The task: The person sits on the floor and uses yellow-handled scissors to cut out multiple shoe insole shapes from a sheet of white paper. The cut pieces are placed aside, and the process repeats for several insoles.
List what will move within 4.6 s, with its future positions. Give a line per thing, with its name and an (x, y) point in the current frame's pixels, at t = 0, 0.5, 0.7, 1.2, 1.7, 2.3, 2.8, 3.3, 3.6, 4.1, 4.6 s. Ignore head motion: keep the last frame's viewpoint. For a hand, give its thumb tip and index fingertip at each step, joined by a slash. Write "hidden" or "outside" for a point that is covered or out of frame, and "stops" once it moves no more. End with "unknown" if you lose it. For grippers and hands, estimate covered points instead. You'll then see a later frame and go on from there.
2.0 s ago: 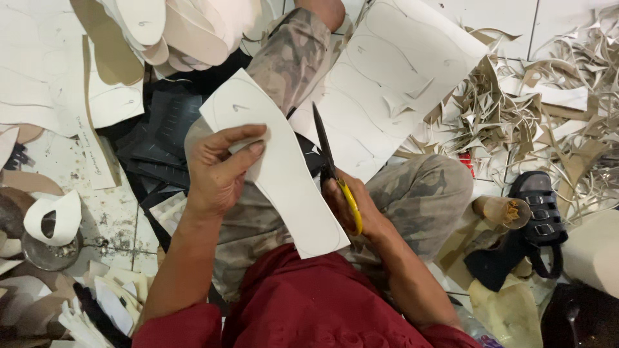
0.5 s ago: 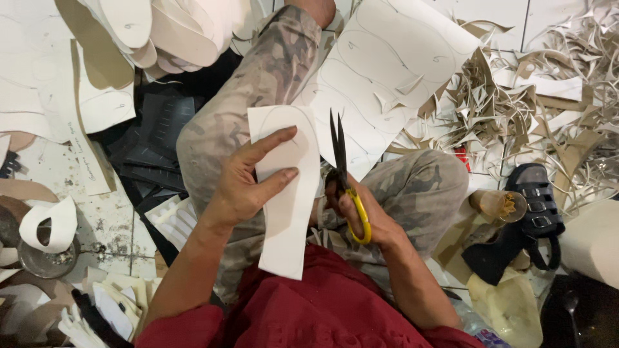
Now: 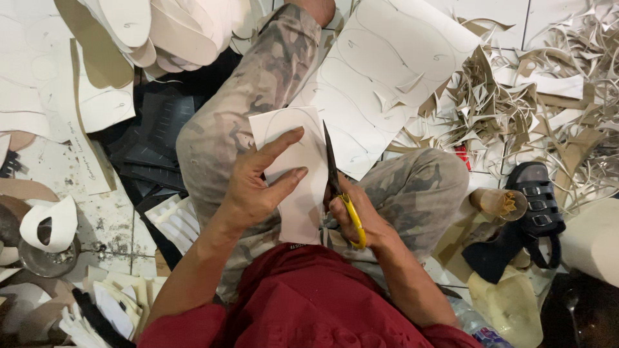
yellow-handled scissors: (338, 189) (339, 191) (338, 189) (346, 184) (353, 187) (364, 179) (337, 187) (341, 180) stops
white paper insole piece: (295, 176) (289, 182) (289, 184) (287, 194) (275, 196) (224, 101) (256, 122) (241, 131) (246, 130) (238, 133) (235, 122)
left hand: (305, 174)/(301, 135) (300, 177)/(299, 137) (298, 179)/(301, 138) (303, 185)/(314, 149) (293, 191)/(309, 159) (197, 104)/(163, 87) (301, 137)/(285, 114) (323, 148)/(311, 127) (323, 150)/(311, 127) (321, 152)/(312, 132) (318, 154)/(307, 131)
right hand: (336, 193)/(324, 193) (335, 194)/(336, 205) (332, 201)/(331, 201) (343, 190)/(342, 197) (352, 194)/(355, 200) (358, 180)/(352, 194) (333, 192)/(316, 195) (341, 189)/(324, 191) (343, 184)/(326, 193) (337, 192)/(321, 185) (339, 187)/(330, 200)

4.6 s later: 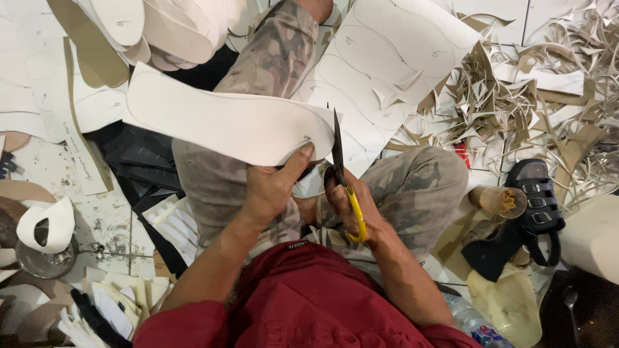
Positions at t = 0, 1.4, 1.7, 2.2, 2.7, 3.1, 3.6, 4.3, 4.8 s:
yellow-handled scissors: (342, 180) (342, 184) (342, 184) (346, 180) (347, 187) (342, 188) (343, 187) (348, 189) (358, 208)
white paper insole piece: (230, 120) (247, 85) (249, 82) (271, 89) (273, 98) (278, 107) (277, 112) (292, 136) (298, 138)
left hand: (315, 152)/(304, 129) (298, 151)/(277, 109) (296, 149)/(276, 103) (305, 161)/(296, 116) (296, 161)/(294, 123) (299, 151)/(287, 104) (295, 151)/(285, 104) (300, 152)/(294, 105) (304, 151)/(294, 106)
right hand: (337, 185)/(328, 199) (339, 189)/(331, 200) (340, 189)/(337, 200) (342, 184)/(334, 194) (343, 190)/(346, 202) (332, 197)/(338, 194) (334, 194)/(345, 200) (339, 189)/(324, 187) (332, 200)/(334, 202)

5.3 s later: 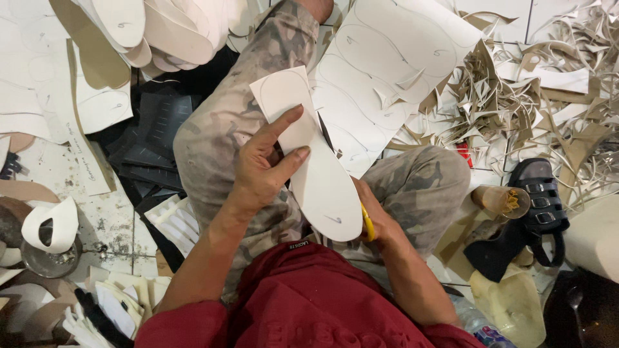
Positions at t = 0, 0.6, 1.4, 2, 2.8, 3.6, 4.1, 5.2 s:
yellow-handled scissors: (362, 208) (333, 163) (340, 180) (348, 177) (350, 181) (369, 168) (343, 185) (352, 180)
white paper insole piece: (309, 155) (314, 170) (318, 178) (314, 183) (292, 194) (241, 72) (263, 112) (252, 105)
left hand: (307, 152)/(301, 112) (308, 151)/(297, 112) (316, 154)/(308, 118) (321, 170)/(319, 132) (303, 176)/(312, 139) (194, 107)/(172, 105) (322, 142)/(306, 117) (323, 147)/(312, 122)
right hand: (342, 216)/(326, 191) (329, 206)/(322, 190) (329, 192)/(321, 177) (340, 174)/(337, 182) (345, 188)/(352, 192) (359, 169)/(356, 181) (340, 191)/(312, 175) (345, 185)/(338, 198)

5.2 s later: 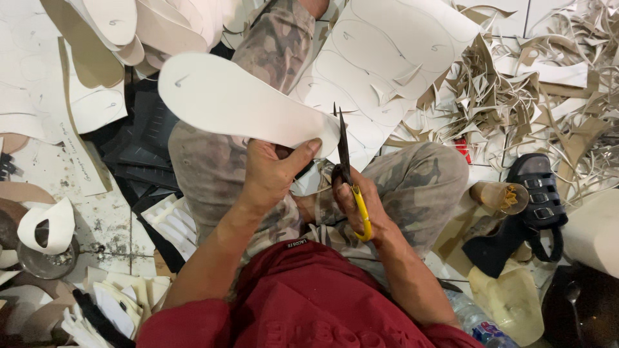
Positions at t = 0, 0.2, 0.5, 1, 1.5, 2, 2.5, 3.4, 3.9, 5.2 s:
yellow-handled scissors: (349, 178) (349, 180) (346, 177) (342, 174) (346, 180) (347, 183) (342, 183) (341, 188) (349, 201) (375, 157)
white paper insole piece: (247, 103) (243, 98) (262, 81) (250, 73) (267, 80) (269, 82) (275, 91) (277, 98) (285, 107) (148, 24)
left hand: (320, 146)/(308, 119) (314, 151)/(304, 124) (300, 129)/(242, 93) (314, 139)/(292, 100) (308, 140)/(293, 93) (303, 145)/(289, 99) (299, 141)/(290, 96) (305, 143)/(294, 98) (308, 145)/(297, 104) (331, 150)/(315, 149)
right hand: (342, 183)/(335, 196) (346, 181)/(341, 193) (339, 182)/(332, 199) (338, 183)/(326, 179) (342, 183)/(338, 195) (341, 185)/(344, 198) (331, 191)/(330, 188) (328, 185)/(327, 197) (330, 188)/(331, 208) (370, 149)/(356, 164)

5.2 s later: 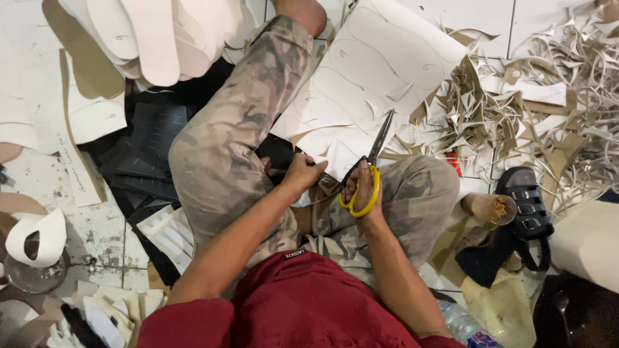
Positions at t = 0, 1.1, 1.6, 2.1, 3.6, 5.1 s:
yellow-handled scissors: (369, 169) (320, 210) (321, 205) (322, 209) (325, 199) (318, 197)
large white sheet with traced insole outlines: (372, 82) (321, 77) (326, 85) (324, 95) (322, 103) (325, 112)
white paper strip with insole outline: hidden hidden (260, 105) (261, 119) (256, 127) (262, 148)
left hand: (326, 162)/(311, 161) (255, 119)/(219, 78) (290, 141)/(274, 108) (285, 149)/(274, 102) (283, 167)/(278, 118) (275, 159)/(269, 107)
right hand: (365, 162)/(351, 176) (319, 222)/(309, 229) (319, 203)/(310, 218) (319, 215)/(313, 233) (325, 203)/(330, 220) (316, 203)/(311, 221)

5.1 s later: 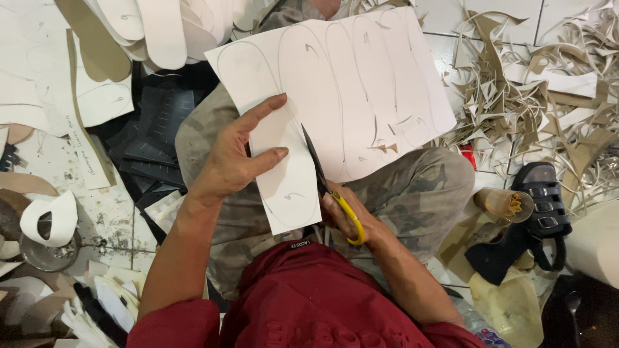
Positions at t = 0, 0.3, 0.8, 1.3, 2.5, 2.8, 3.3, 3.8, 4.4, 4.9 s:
yellow-handled scissors: (328, 189) (328, 189) (327, 192) (333, 201) (334, 202) (330, 187) (322, 172) (323, 179) (325, 180) (329, 176)
large white sheet with traced insole outlines: (339, 99) (340, 99) (341, 97) (346, 99) (359, 98) (370, 98) stops
white paper strip with insole outline: (271, 135) (270, 136) (271, 153) (277, 158) (290, 169) (297, 176) (294, 179) (299, 187) (288, 181) (290, 190)
left hand: (284, 148)/(279, 92) (284, 149)/(279, 91) (273, 141)/(259, 79) (283, 150)/(272, 92) (286, 149)/(270, 97) (296, 157)/(285, 107) (288, 156)/(288, 119) (294, 152)/(287, 115) (292, 158)/(287, 122) (299, 166)/(302, 133)
right hand: (325, 194)/(320, 213) (325, 193)/(326, 210) (320, 198)/(325, 208) (318, 198)/(317, 199) (315, 201)/(316, 198) (314, 201)/(314, 188) (316, 173)/(312, 180) (304, 200)/(300, 179) (320, 187)/(318, 190) (317, 185)/(323, 155)

